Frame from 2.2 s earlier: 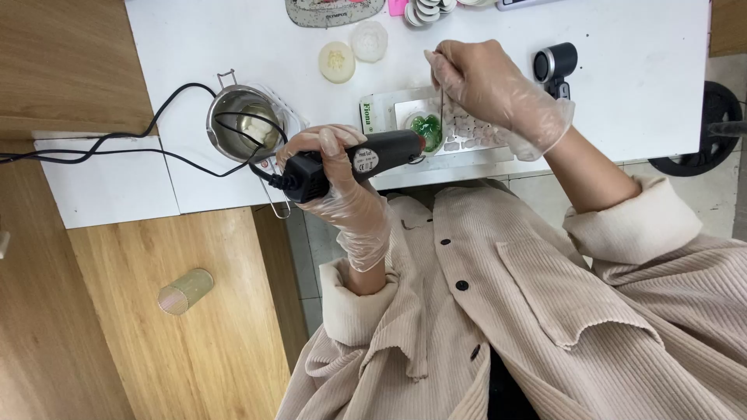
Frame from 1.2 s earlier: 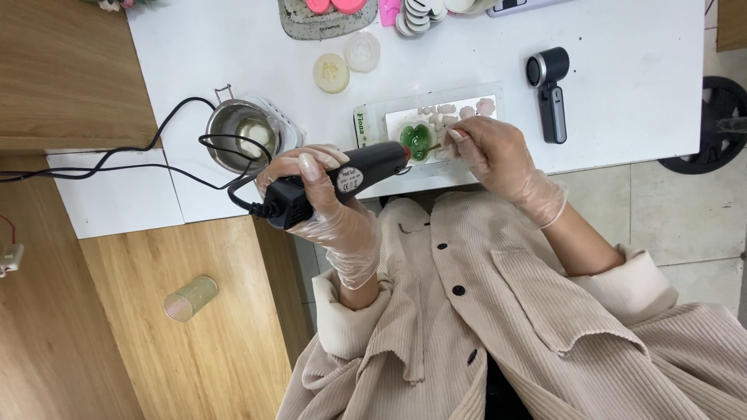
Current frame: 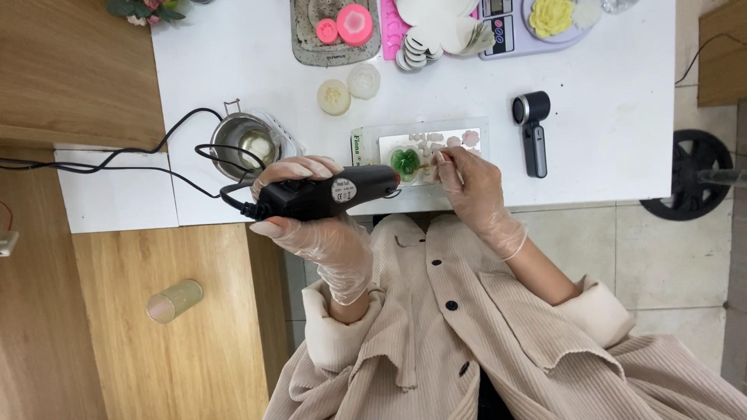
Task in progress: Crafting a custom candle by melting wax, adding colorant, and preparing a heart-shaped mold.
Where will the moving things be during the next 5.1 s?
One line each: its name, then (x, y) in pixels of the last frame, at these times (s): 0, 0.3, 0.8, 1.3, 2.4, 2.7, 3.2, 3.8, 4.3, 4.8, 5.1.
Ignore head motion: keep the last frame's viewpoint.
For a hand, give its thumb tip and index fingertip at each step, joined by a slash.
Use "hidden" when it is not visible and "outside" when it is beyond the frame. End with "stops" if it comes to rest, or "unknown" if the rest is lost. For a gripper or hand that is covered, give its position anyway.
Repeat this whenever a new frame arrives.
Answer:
black heat gun: (327, 192) (337, 193) (341, 242) (349, 267) (314, 216) (309, 212) (316, 206) (320, 201) (316, 202) (321, 199) (326, 193)
small gold spoon: (432, 165) (433, 163) (425, 167) (426, 169) (424, 164) (428, 165) (431, 162) (433, 161) (430, 167) (438, 159) (442, 148)
left hand: (257, 233)/(300, 179) (272, 244)/(311, 177) (296, 302)/(309, 223) (315, 333)/(326, 250) (263, 260)/(310, 190) (254, 256)/(302, 188) (260, 249)/(304, 187) (259, 245)/(302, 186) (254, 245)/(301, 185) (260, 239)/(303, 176) (267, 227)/(305, 172)
right hand: (438, 159)/(438, 158) (444, 154)/(442, 150) (429, 156)/(428, 156) (432, 161)/(432, 158) (436, 157)/(436, 154) (444, 156)/(443, 154) (446, 155)/(443, 155) (447, 152)/(444, 155) (440, 157)/(440, 159) (461, 137)/(456, 146) (475, 116)/(460, 137)

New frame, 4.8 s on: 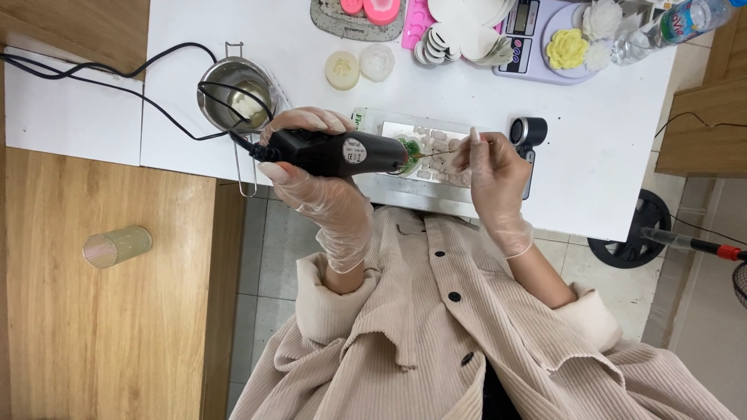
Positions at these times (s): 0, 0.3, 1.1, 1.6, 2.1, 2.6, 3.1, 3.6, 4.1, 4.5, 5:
black heat gun: (336, 153) (340, 150) (345, 146) (352, 144) (350, 142) (354, 145) (351, 144) (347, 147) (344, 184) (322, 203) (294, 180)
small gold spoon: (444, 153) (447, 144) (452, 145) (452, 147) (437, 158) (434, 156) (432, 159) (443, 150) (267, 72) (251, 84) (240, 91)
left hand: (267, 176)/(318, 127) (274, 167)/(319, 125) (281, 165)/(324, 125) (291, 160)/(332, 125) (286, 155)/(325, 121) (291, 155)/(333, 123) (285, 152)/(328, 120) (286, 163)/(326, 122) (295, 218)/(337, 166) (280, 246)/(318, 188) (270, 216)/(303, 149)
right hand: (472, 136)/(462, 145) (487, 120)/(467, 138) (498, 124)/(475, 140) (489, 131)/(468, 145) (454, 156)/(448, 159) (445, 161)/(442, 160) (445, 166)/(443, 163) (475, 148)/(466, 151) (280, 47)/(278, 55) (245, 72)/(251, 69) (376, 129)/(324, 79)

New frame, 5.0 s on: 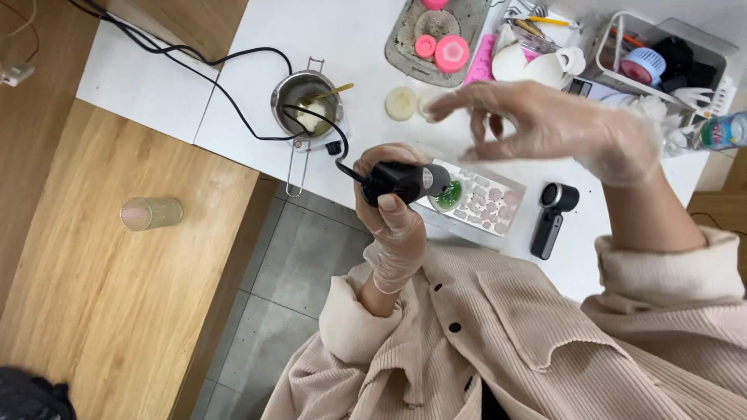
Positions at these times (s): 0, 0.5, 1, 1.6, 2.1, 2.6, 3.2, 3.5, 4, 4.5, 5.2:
black heat gun: (403, 182) (478, 152) (496, 141) (496, 142) (449, 182) (419, 196) (413, 190) (417, 193) (412, 183) (412, 178) (405, 181)
small gold spoon: (329, 93) (329, 93) (329, 93) (329, 93) (329, 93) (340, 93) (339, 84) (353, 91) (441, 59) (524, 182) (486, 190)
left hand: (387, 205)/(408, 158) (508, 176)/(500, 129) (507, 157)/(513, 136) (506, 161)/(515, 136) (470, 190)/(460, 163) (425, 218)/(419, 172) (412, 217)/(408, 171) (412, 213)/(410, 169) (394, 202)/(396, 159) (386, 190)/(392, 149) (380, 193)/(389, 151)
right hand: (467, 159)/(431, 105) (478, 205)/(480, 128) (480, 196)/(492, 158) (482, 195)/(502, 170) (495, 181)/(468, 137) (348, 89)/(359, 83) (361, 76)/(358, 77) (375, 79)/(377, 78) (483, 70)/(468, 69) (537, 186)/(531, 180) (489, 201)/(491, 194)

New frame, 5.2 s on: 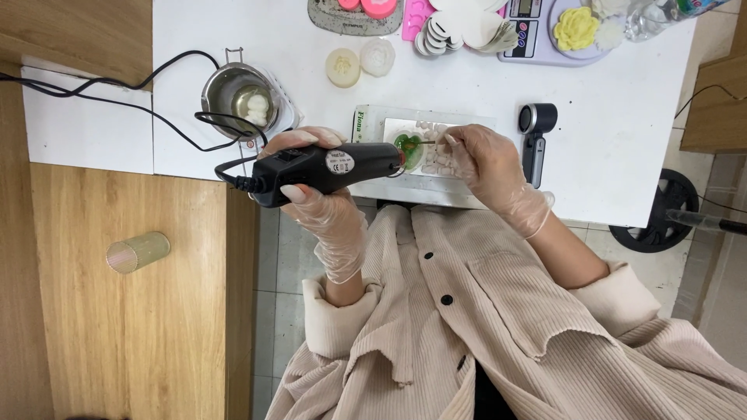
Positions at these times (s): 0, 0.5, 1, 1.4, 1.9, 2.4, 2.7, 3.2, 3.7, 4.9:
black heat gun: (326, 169) (318, 177) (313, 181) (295, 196) (290, 189) (292, 189) (293, 188) (292, 190) (293, 192) (282, 199)
left hand: (292, 197)/(304, 139) (281, 212)/(299, 151) (247, 250)/(295, 160) (184, 295)/(267, 173) (190, 280)/(269, 173) (183, 283)/(265, 166) (181, 280)/(268, 166) (192, 277)/(273, 174) (193, 277)/(273, 177) (185, 283)/(255, 187)
right hand: (445, 147)/(446, 138) (448, 146)/(447, 140) (449, 149)/(450, 146) (449, 151)/(450, 143) (449, 150)/(449, 140) (448, 148)/(448, 138) (449, 142)/(447, 137) (448, 140)/(447, 141) (448, 135)/(446, 136) (450, 129)/(446, 134)

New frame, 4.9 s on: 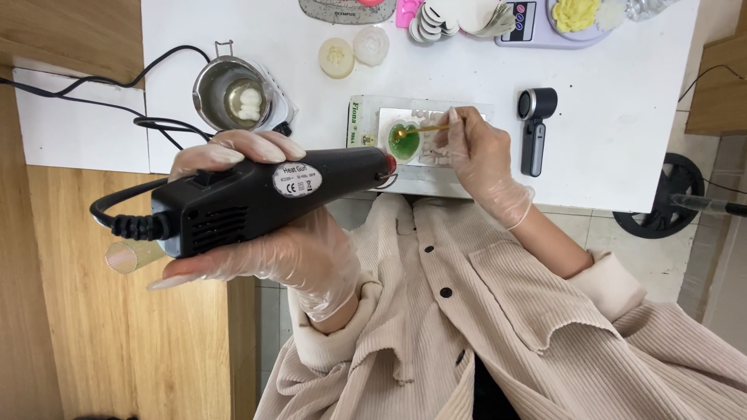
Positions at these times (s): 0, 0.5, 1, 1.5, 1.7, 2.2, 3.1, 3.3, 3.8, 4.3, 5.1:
black heat gun: (271, 196) (274, 197) (273, 197) (272, 199) (272, 199) (268, 205) (262, 204) (261, 198) (263, 197) (244, 232) (159, 184)
small gold spoon: (430, 128) (426, 138) (423, 143) (424, 135) (424, 137) (419, 144) (430, 143) (430, 134) (423, 141) (423, 133) (437, 129)
left hand: (171, 287)/(242, 185) (164, 291)/(234, 178) (158, 294)/(235, 178) (173, 289)/(233, 182) (173, 290)/(243, 180) (176, 297)/(243, 194) (184, 292)/(250, 185) (180, 278)/(249, 178) (202, 257)/(217, 168) (268, 212)/(241, 200) (173, 172)/(148, 185)
right hand: (446, 118)/(442, 124) (445, 124)/(442, 128) (439, 131)/(437, 132) (443, 132)/(442, 130) (439, 132)/(438, 132) (429, 130)/(428, 130) (444, 158)/(442, 149) (449, 135)/(447, 136) (445, 146)/(443, 142) (446, 136)/(442, 129) (461, 108)/(454, 116)

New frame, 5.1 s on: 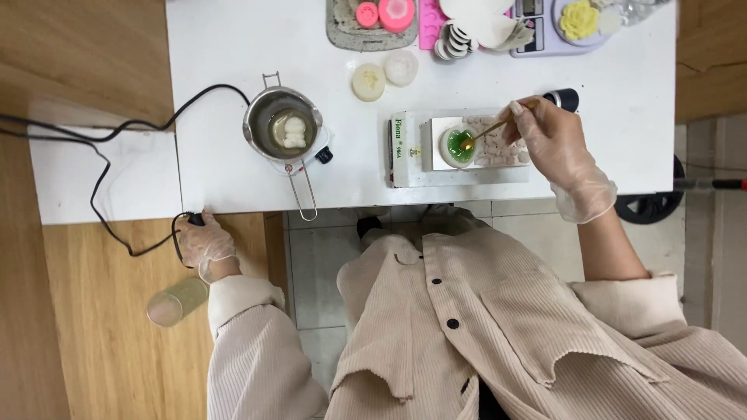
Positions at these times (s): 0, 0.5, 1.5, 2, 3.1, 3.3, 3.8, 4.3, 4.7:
black heat gun: (196, 222) (183, 201) (171, 204) (174, 213) (199, 240) stops
small gold spoon: (493, 128) (488, 132) (491, 141) (495, 140) (502, 136) (495, 144) (498, 134) stops
steel melting pot: (282, 124) (282, 124) (282, 124) (282, 124) (311, 118) (349, 123) (408, 149) (427, 153) (431, 150)
left hand: (207, 209)/(182, 225) (193, 189)/(173, 208) (202, 191)/(165, 211) (208, 196)/(159, 212) (330, 179)/(335, 205) (360, 192)/(362, 216) (406, 218)/(400, 238) (423, 219)/(415, 235) (424, 215)/(416, 236)
right hand: (517, 106)/(506, 115) (508, 115)/(501, 125) (509, 129)/(504, 137) (513, 129)/(506, 139) (521, 133)/(513, 135) (516, 135)/(506, 139) (522, 125)/(509, 132) (519, 124)/(504, 130) (517, 124)/(502, 129)

